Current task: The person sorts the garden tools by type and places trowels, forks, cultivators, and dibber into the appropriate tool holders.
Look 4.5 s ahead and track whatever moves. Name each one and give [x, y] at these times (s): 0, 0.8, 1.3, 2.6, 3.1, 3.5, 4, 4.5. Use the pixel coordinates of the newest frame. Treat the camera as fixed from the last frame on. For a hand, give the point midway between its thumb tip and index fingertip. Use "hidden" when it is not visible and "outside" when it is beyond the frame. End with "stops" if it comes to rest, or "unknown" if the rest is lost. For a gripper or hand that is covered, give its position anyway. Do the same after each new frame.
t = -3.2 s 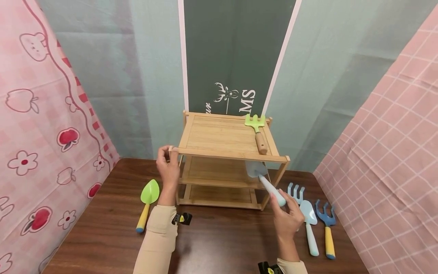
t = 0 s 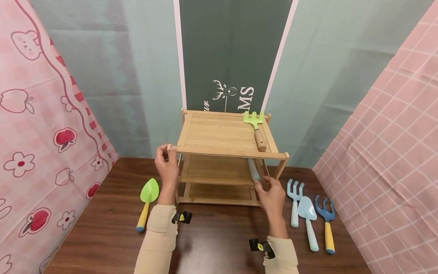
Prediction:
right hand: [265, 181] [274, 202] [283, 212] [308, 227] [321, 234] [324, 243] stops

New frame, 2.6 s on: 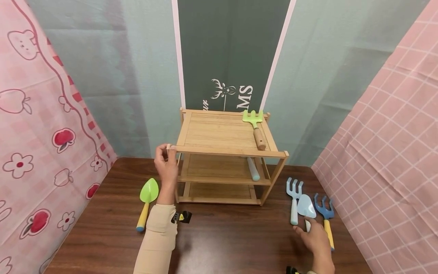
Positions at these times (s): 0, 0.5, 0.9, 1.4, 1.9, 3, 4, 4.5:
light blue trowel: [307, 220] [307, 220] [308, 220] [307, 220] [308, 220] [307, 215] [301, 216] [298, 215]
right hand: [307, 225] [320, 232] [324, 240] [319, 241] [322, 240] [321, 231] [319, 235] [319, 236]

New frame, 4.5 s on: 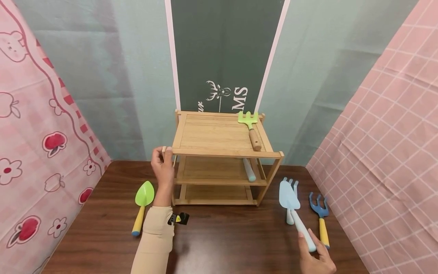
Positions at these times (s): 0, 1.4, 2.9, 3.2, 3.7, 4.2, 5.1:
light blue trowel: [294, 215] [272, 201] [242, 178] [240, 174] [235, 170] [231, 166] [226, 163]
right hand: [315, 234] [290, 222] [258, 194] [253, 189] [246, 180] [242, 174] [232, 173]

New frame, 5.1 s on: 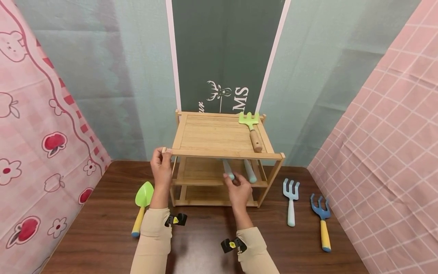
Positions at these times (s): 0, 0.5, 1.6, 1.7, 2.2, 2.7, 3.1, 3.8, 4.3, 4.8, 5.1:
right hand: [232, 174] [226, 178] [228, 180] [228, 181] [228, 190] [234, 207] [246, 214] [269, 220] [279, 223] [292, 227] [298, 224]

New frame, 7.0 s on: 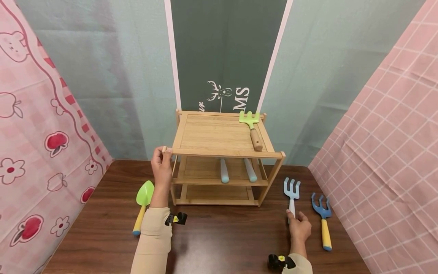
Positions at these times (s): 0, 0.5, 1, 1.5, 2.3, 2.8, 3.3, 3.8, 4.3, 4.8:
light blue garden fork: [292, 201] [292, 201] [291, 201] [294, 203] [297, 206] [305, 209] [310, 206] [311, 193] [313, 178] [308, 170]
right hand: [302, 214] [299, 217] [298, 216] [302, 216] [310, 218] [319, 223] [326, 222] [329, 210] [332, 196] [328, 188]

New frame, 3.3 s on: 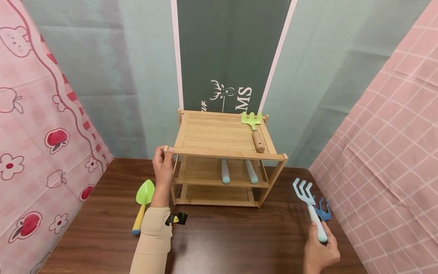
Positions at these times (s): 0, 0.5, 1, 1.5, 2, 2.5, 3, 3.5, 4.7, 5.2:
light blue garden fork: [311, 209] [313, 196] [316, 181] [311, 172] [300, 162] [277, 153] [263, 144] [252, 136] [238, 125] [236, 125]
right hand: [327, 225] [330, 213] [334, 200] [331, 191] [320, 182] [296, 170] [281, 158] [271, 147] [251, 129] [246, 130]

